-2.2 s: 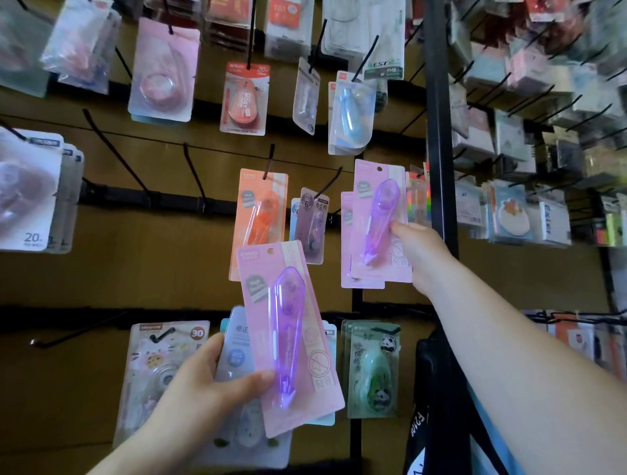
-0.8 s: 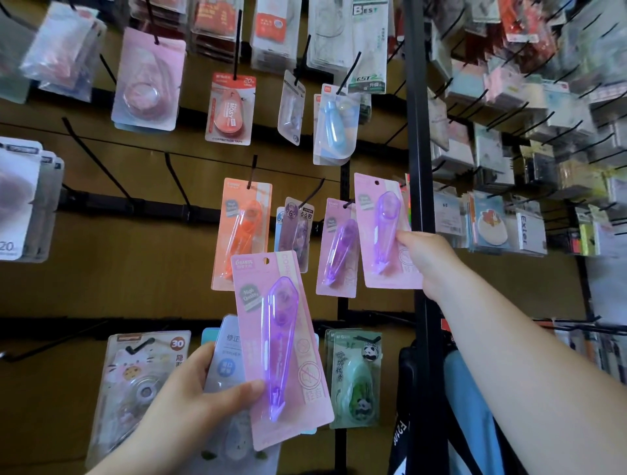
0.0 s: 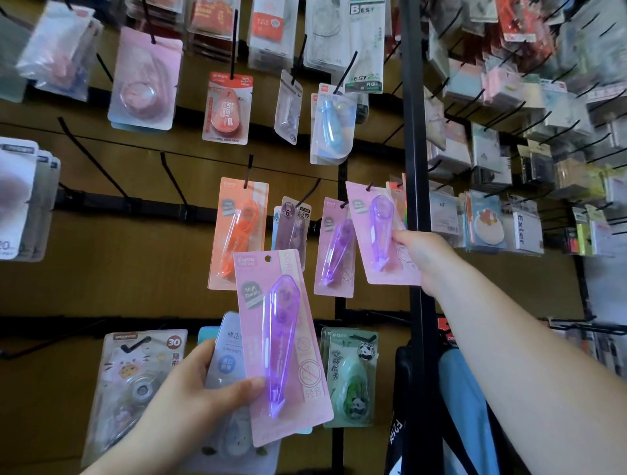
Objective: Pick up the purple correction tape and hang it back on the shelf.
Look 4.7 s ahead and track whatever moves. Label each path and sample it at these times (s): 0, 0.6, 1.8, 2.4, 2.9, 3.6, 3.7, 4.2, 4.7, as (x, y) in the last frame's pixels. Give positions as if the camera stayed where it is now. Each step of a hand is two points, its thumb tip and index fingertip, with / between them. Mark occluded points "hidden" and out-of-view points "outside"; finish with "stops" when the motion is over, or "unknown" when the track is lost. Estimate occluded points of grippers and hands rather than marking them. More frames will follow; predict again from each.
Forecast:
purple correction tape on pink card: (381, 233) (348, 248) hidden (341, 249) hidden hidden hidden hidden hidden
purple correction tape on pink card: (281, 345) (274, 336) (352, 274) (379, 239) (353, 246) (347, 241) stops
white Deli correction tape on pale blue card: (231, 400) (225, 386) (245, 387) (230, 382) (211, 379) (186, 372) (178, 366) (124, 239) (154, 193)
left hand: (282, 414)/(265, 351) (258, 384)/(254, 341) (264, 371)/(255, 349) (256, 365)/(239, 343) (235, 365)/(227, 332) (203, 360)/(201, 323) (192, 353)/(189, 317) (119, 268)/(80, 217) (143, 208)/(115, 167)
right hand: (386, 232)/(379, 238) (360, 245)/(361, 261) (366, 269)/(360, 275) (389, 237)/(387, 236) (366, 247)/(364, 248) (254, 271)/(249, 281) (216, 298)/(215, 310) (163, 195)/(177, 178) (189, 174)/(194, 157)

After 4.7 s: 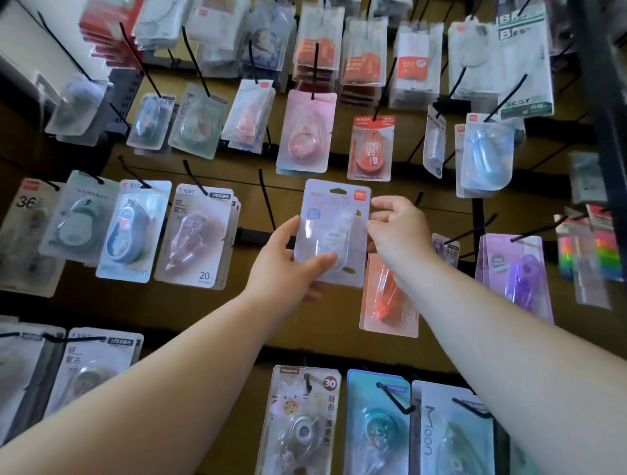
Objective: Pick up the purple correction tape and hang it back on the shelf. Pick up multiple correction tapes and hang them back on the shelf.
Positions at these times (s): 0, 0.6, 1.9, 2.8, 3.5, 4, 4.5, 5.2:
white Deli correction tape on pale blue card: (333, 233) (349, 236) (297, 274) hidden hidden hidden hidden hidden
left hand: (334, 249)/(302, 210) (338, 241)/(305, 208) (270, 380)/(281, 359) unknown
right hand: (365, 214)/(365, 198) (369, 215)/(363, 197) (324, 282)/(340, 254) unknown

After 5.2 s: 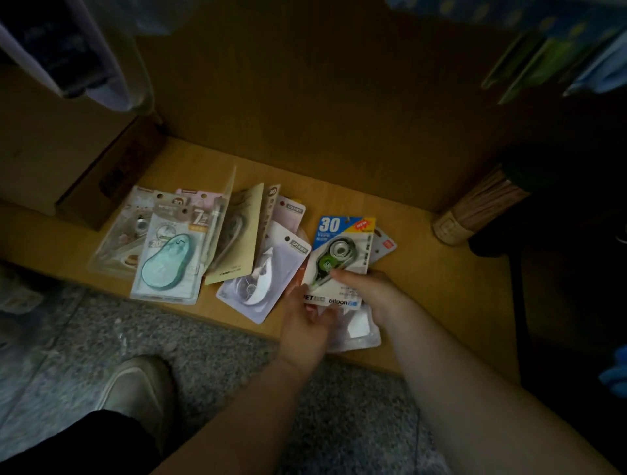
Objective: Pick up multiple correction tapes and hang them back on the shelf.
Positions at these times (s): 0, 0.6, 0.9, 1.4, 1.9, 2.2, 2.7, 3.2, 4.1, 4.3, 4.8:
green correction tape on blue and white 30 card: (338, 261) (387, 239) (424, 234) hidden hidden hidden hidden hidden hidden hidden hidden
pink correction tape on lilac card: (353, 321) (378, 302) (427, 325) hidden hidden hidden hidden hidden hidden hidden hidden
white Deli correction tape on pale blue card: (379, 247) (435, 233) (486, 218) outside hidden hidden hidden hidden hidden hidden hidden
left hand: (335, 304)/(325, 277) (332, 284)/(312, 266) (343, 277)/(343, 274) unknown
right hand: (330, 273)/(330, 272) (378, 261)/(373, 254) (413, 260)/(411, 252) unknown

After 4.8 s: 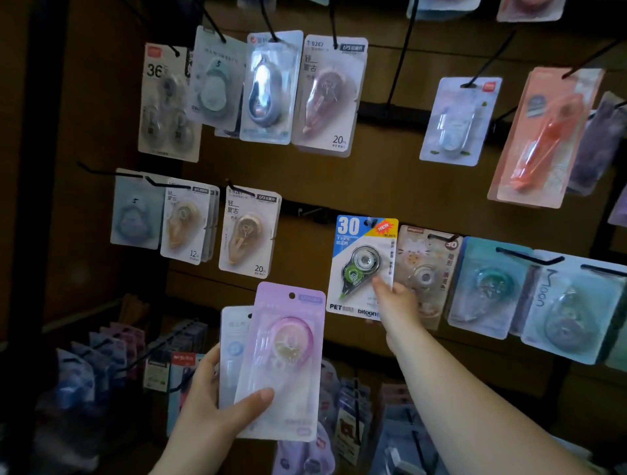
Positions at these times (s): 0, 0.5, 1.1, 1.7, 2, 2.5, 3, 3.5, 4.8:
pink correction tape on lilac card: (281, 361) (281, 354) (351, 349) (455, 340) (547, 327) (536, 321) (539, 324) (512, 311) (482, 295)
white Deli correction tape on pale blue card: (234, 355) (235, 350) (317, 349) (404, 381) (436, 387) (435, 390) (459, 399) (440, 392) (542, 140)
left hand: (282, 386)/(240, 334) (279, 388)/(243, 327) (370, 403)/(322, 329) (426, 406)/(379, 353) (428, 406)/(408, 359) (430, 406)/(394, 345) (487, 423)/(397, 340) (434, 405)/(394, 340) (522, 172)/(475, 124)
right hand: (371, 275)/(366, 276) (364, 283)/(371, 285) (370, 367)/(374, 372) (483, 367)/(489, 373) (582, 352)/(582, 356) (584, 346)/(564, 334) (588, 344)/(575, 335) (560, 328)/(543, 320) (559, 111)/(560, 116)

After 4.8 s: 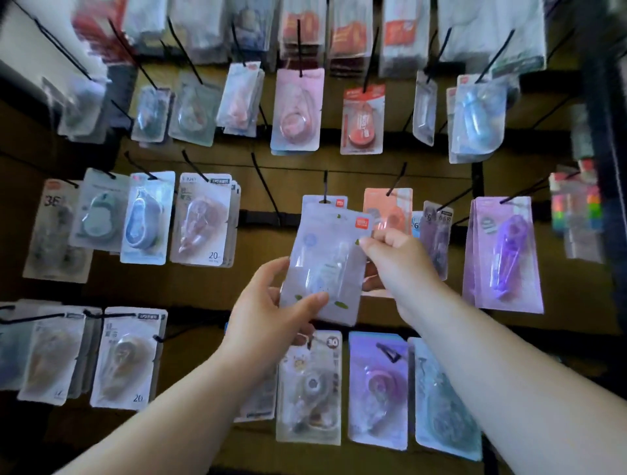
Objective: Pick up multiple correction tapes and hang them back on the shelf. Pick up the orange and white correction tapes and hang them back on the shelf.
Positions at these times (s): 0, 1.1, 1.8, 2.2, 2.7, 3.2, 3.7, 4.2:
white Deli correction tape on pale blue card: (326, 264) (324, 221) (324, 229) stops
left hand: (327, 288)/(294, 246) (320, 231)/(294, 211) (318, 249)/(305, 235) (303, 263)/(282, 244) (236, 458)/outside outside outside outside
right hand: (358, 232)/(354, 237) (346, 202)/(351, 191) (327, 235)/(340, 209) (335, 240)/(342, 215) (348, 387)/(356, 411) outside outside outside

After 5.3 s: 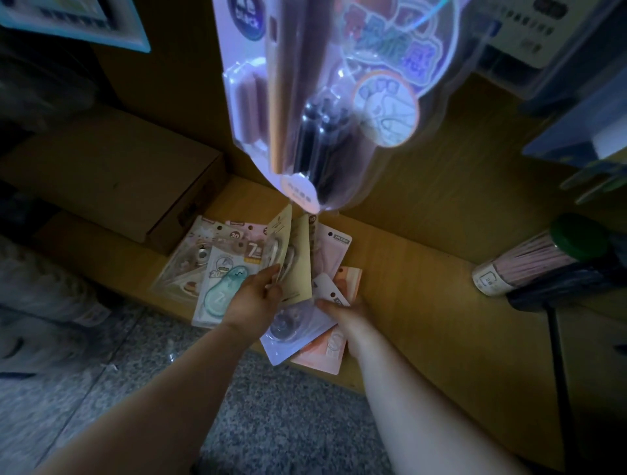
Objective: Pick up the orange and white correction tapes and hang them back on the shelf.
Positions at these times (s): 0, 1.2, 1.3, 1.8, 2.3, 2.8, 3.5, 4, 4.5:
white Moon correction tape on lavender card: (302, 321) outside outside hidden hidden hidden hidden hidden hidden
orange correction tape on orange card: (330, 328) (592, 347) outside hidden hidden hidden hidden hidden hidden
left hand: (272, 282)/(275, 263) (536, 465)/(556, 435) outside unknown
right hand: (312, 297)/(333, 296) (562, 380)/(569, 381) outside unknown

